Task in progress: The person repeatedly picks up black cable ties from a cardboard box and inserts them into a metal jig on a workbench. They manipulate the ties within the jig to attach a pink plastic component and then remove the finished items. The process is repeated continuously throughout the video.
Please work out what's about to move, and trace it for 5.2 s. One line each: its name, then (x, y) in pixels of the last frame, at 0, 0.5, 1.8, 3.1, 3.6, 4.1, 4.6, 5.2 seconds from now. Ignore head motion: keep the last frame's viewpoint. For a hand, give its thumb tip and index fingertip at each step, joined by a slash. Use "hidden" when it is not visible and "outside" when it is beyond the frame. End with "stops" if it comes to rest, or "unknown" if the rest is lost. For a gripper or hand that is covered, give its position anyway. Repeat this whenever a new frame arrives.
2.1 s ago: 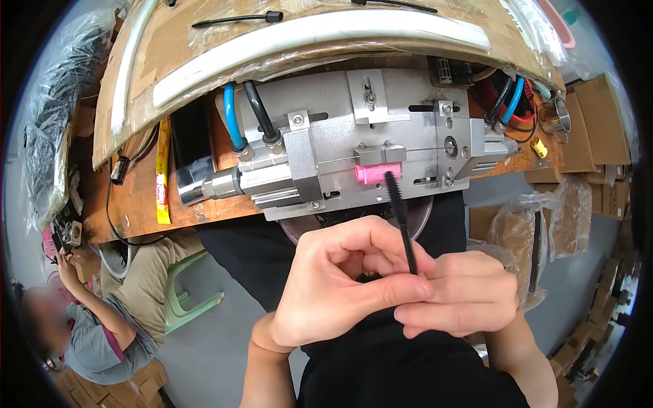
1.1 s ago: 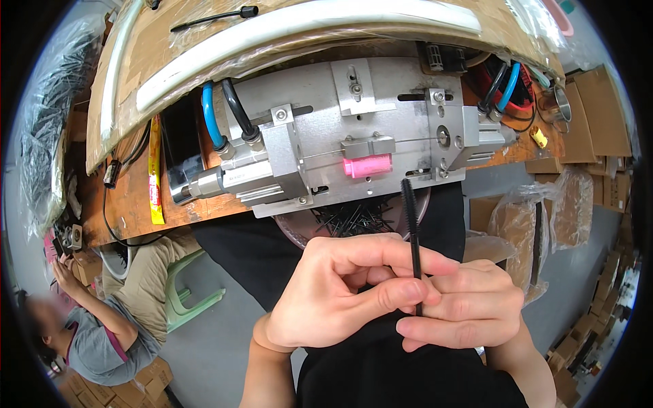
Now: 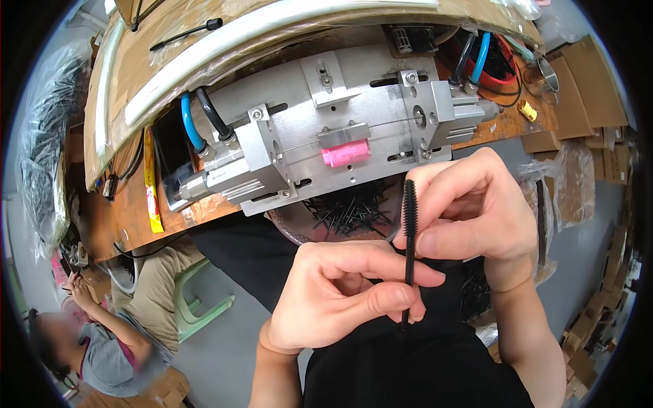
black mascara wand: (409, 255) (413, 257) (424, 254) (364, 221) hidden hidden hidden hidden
black plastic wand stem: (187, 34) (187, 34) (187, 34) (187, 34) (229, 23) (326, 143) (343, 145) hidden
black plastic wand stem: hidden hidden hidden outside outside outside (478, 135) (349, 142)
left hand: (408, 298)/(431, 275) (415, 292)/(422, 277) (409, 280)/(415, 272) (360, 231)/(359, 206) (241, 29)/(221, 26) (336, 216)/(333, 159) (348, 207)/(348, 150) (311, 225)/(296, 162)
right hand: (422, 255)/(405, 231) (418, 259)/(413, 237) (425, 238)/(407, 223) (405, 246)/(401, 237) outside outside (454, 162)/(470, 96) (360, 206)/(350, 152)

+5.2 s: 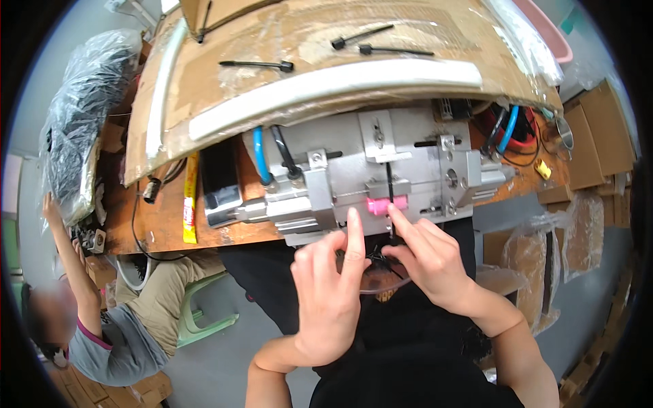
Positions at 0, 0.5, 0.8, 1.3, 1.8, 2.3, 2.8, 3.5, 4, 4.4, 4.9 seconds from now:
black plastic wand stem: (257, 64) (298, 71) (316, 128) (387, 188) (388, 219) hidden hidden hidden hidden hidden hidden
black plastic wand stem: (205, 21) (204, 35) (259, 23) (547, 101) (397, 201) (389, 201) hidden hidden hidden hidden hidden
black plastic wand stem: (362, 36) (362, 36) (362, 36) (362, 36) (362, 36) (362, 36) (390, 25) (465, 30) stops
black plastic wand stem: (396, 50) (396, 50) (396, 50) (396, 50) (396, 50) (396, 50) (405, 48) (482, 47) stops
left hand: (348, 261)/(349, 207) (310, 74)/(296, 66) (324, 201)/(324, 176) (393, 243)/(394, 198) (377, 269)/(368, 222) (346, 286)/(329, 246) (367, 55)/(376, 36) outside outside outside outside
right hand: (391, 248)/(392, 203) (217, 30)/(210, 30) (219, 6)/(210, 4) (541, 186)/(539, 136) (399, 248)/(401, 205) (387, 280)/(395, 264) (379, 288)/(382, 279) (476, 8)/(467, 4) outside outside outside

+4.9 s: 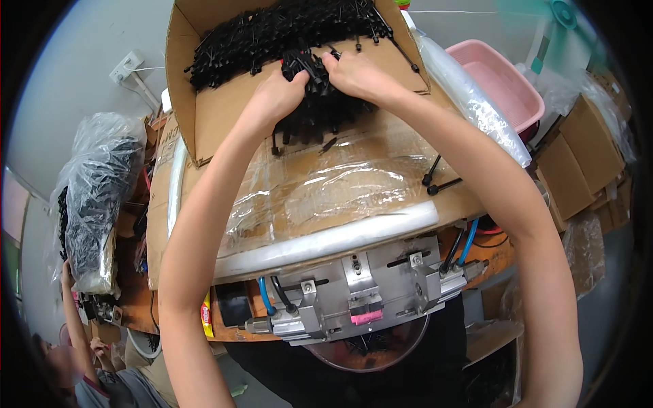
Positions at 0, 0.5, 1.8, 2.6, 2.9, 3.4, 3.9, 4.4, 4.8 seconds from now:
bunch of black wand stems: (318, 102) (300, 137) (292, 138) stops
black plastic wand stem: hidden hidden (317, 191) (378, 313) (386, 344) (366, 302) hidden hidden hidden
small black brush tip: hidden hidden (395, 157) (391, 293) (400, 315) hidden hidden hidden hidden
black plastic wand stem: hidden hidden (314, 187) (314, 187) (314, 187) (314, 187) (314, 187) (304, 191) (312, 287)
black plastic wand stem: hidden hidden hidden hidden hidden hidden (405, 145) (364, 167) (409, 195)
left hand: (310, 69)/(284, 75) (277, 106)/(258, 113) (313, 221)/(320, 207) (357, 344)/(373, 323) (371, 368)/(383, 343) (366, 343)/(369, 311) (351, 306)/(359, 266) (289, 221)/(296, 210) (329, 331)/(323, 303)
right hand: (320, 57)/(336, 67) (291, 82)/(314, 93) (393, 165)/(392, 156) (389, 286)/(379, 284) (393, 315)/(390, 314) (412, 303)/(402, 297) (406, 228)/(408, 218) (393, 177)/(401, 166) (427, 143)/(418, 118)

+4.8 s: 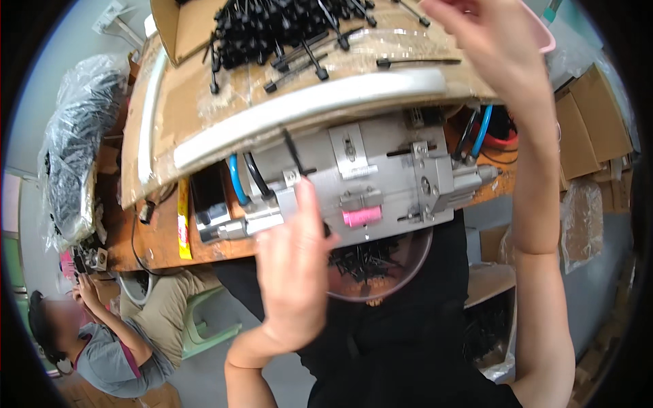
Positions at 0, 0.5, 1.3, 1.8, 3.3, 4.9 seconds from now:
black plastic wand stem: (299, 166) (370, 198) hidden hidden hidden hidden
black plastic wand stem: (418, 61) (418, 61) (418, 61) (424, 27) hidden hidden
black plastic wand stem: hidden (515, 70) (367, 209) hidden hidden hidden
black plastic wand stem: hidden hidden hidden hidden (400, 34) (368, 207)
left hand: (319, 232)/(310, 175) (364, 255)/(372, 208) (329, 251)/(327, 200) (315, 57)/(320, 46) (279, 52)/(295, 28) (346, 276)/(341, 233)
right hand: (437, 0)/outside (567, 137)/(535, 95) (381, 255)/(372, 220) (429, 33)/(428, 23) (411, 42)/(412, 30) (380, 259)/(366, 219)

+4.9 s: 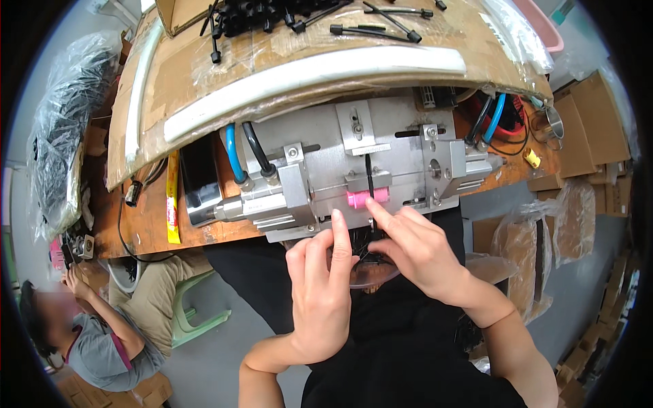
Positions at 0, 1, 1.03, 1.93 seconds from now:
black plastic wand stem: (367, 33) (382, 166) (384, 173) (400, 288)
small black brush tip: (371, 28) (406, 129) (405, 133) (428, 248)
left hand: (346, 261)/(344, 214) (356, 225)/(376, 169) (360, 228)/(379, 176) (398, 323)/(406, 268)
right hand: (382, 244)/(369, 201) (421, 114)/(407, 105) (418, 120)/(405, 114) (436, 243)/(436, 235)

